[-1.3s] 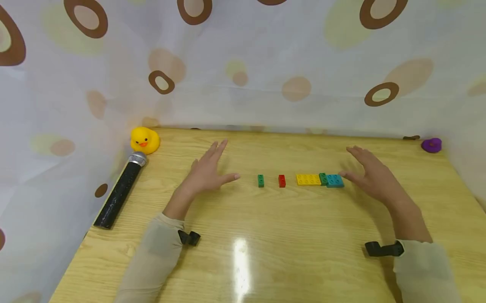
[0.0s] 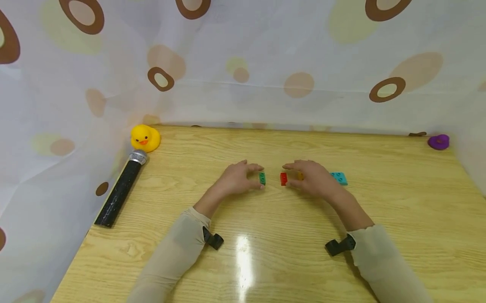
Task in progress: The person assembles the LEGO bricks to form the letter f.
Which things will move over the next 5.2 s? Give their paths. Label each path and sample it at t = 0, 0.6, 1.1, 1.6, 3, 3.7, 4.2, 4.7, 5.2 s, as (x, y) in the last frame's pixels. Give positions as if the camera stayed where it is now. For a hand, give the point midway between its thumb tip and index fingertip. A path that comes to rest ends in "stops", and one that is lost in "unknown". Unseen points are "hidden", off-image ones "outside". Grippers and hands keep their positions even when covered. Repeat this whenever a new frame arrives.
small red LEGO brick: (283, 179) (284, 180) (291, 172) (293, 166) (278, 165) (273, 169) (271, 171) (269, 173) (266, 178)
right hand: (289, 175) (289, 179) (295, 172) (297, 166) (281, 164) (276, 168) (275, 170) (272, 173) (269, 177)

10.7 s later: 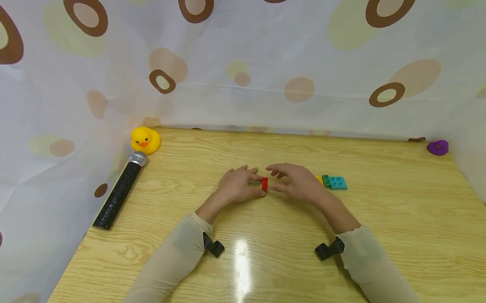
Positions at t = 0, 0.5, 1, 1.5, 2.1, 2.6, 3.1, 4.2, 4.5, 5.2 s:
long yellow LEGO brick: (319, 179) (319, 179) (319, 179) (319, 179) (310, 179) (309, 178) (309, 173) (291, 167) (284, 169) (272, 178)
right hand: (273, 177) (300, 166) (316, 169) (318, 177) (315, 179) (313, 179) (313, 173) (297, 168) (291, 169) (279, 178)

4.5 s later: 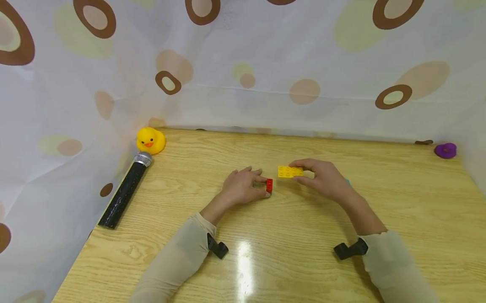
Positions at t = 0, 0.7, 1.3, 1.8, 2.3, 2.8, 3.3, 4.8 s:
long yellow LEGO brick: (290, 172) (278, 181) (274, 181) stops
right hand: (296, 171) (283, 180) (279, 181) (279, 183) (279, 183) (279, 183) (280, 184) (330, 173)

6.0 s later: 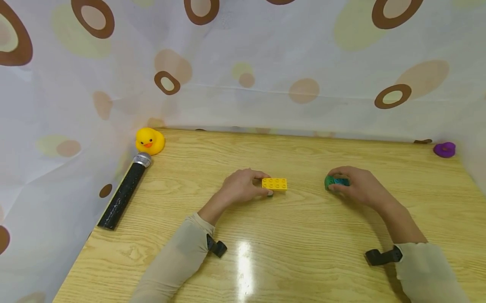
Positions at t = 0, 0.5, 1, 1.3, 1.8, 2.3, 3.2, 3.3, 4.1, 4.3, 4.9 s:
small green LEGO brick: (329, 182) (325, 174) (315, 170) (305, 169) (291, 172) (277, 175) (272, 178) stops
right hand: (330, 179) (328, 172) (317, 168) (308, 168) (294, 172) (280, 175) (275, 178) stops

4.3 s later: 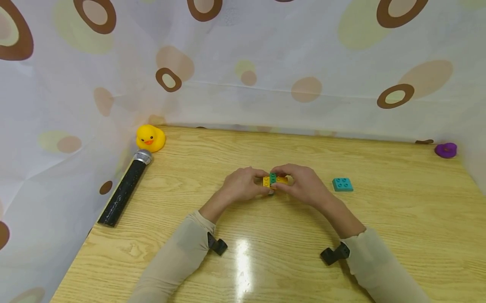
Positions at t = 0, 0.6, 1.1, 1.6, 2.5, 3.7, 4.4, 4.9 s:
square turquoise LEGO brick: (343, 184) (343, 184) (343, 184) (343, 184) (344, 183) (323, 171) (295, 171) (284, 175)
right hand: (276, 179) (277, 179) (292, 170) (338, 165) (345, 180) (323, 169) (296, 171) (286, 176)

